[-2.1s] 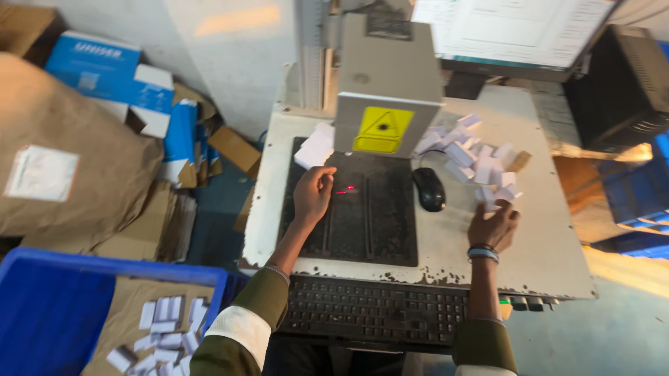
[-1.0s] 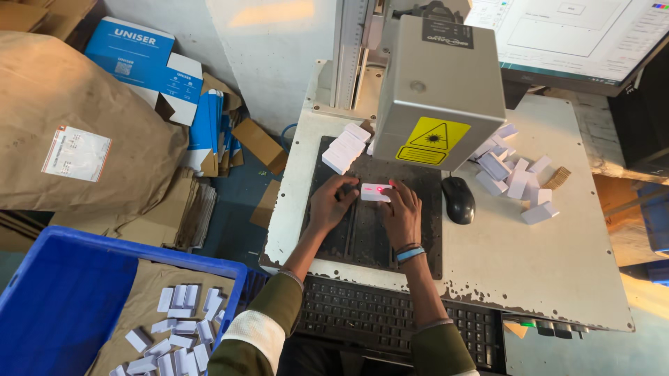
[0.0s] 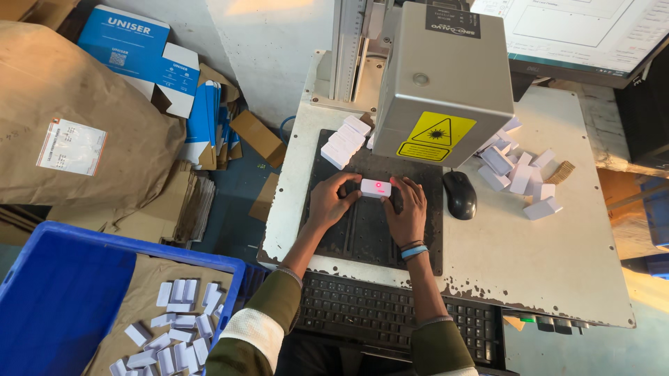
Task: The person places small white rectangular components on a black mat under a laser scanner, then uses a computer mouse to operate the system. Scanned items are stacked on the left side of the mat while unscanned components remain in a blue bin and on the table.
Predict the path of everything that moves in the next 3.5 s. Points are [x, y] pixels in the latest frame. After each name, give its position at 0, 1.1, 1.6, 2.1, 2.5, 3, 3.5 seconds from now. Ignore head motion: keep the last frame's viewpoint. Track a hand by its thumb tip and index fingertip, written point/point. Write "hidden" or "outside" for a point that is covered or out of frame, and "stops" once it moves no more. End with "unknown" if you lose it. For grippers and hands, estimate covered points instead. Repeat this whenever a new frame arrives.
left hand: [361, 195]/[359, 176] [360, 194]/[359, 178] [359, 194]/[359, 179] [333, 173]/[336, 167] [335, 173]/[340, 172] stops
right hand: [385, 198]/[394, 179] [384, 199]/[393, 180] [384, 199]/[393, 180] [410, 263]/[414, 257] [404, 325]/[413, 315] [406, 323]/[416, 315] [417, 304]/[422, 300]

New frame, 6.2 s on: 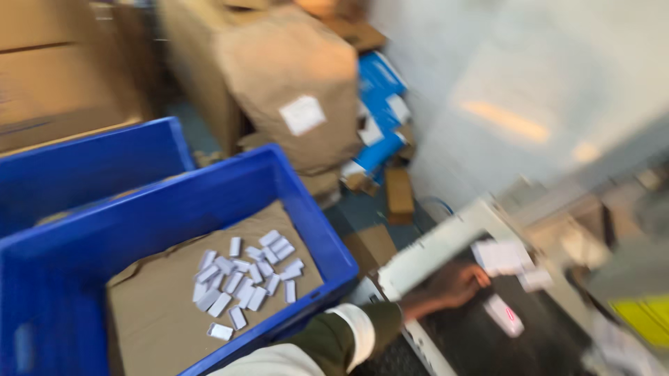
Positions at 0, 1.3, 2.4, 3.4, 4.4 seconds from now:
left hand: [484, 279]/[487, 281] [468, 279]/[471, 282] [465, 276]/[470, 279] stops
right hand: [524, 352]/[530, 353] outside outside outside outside

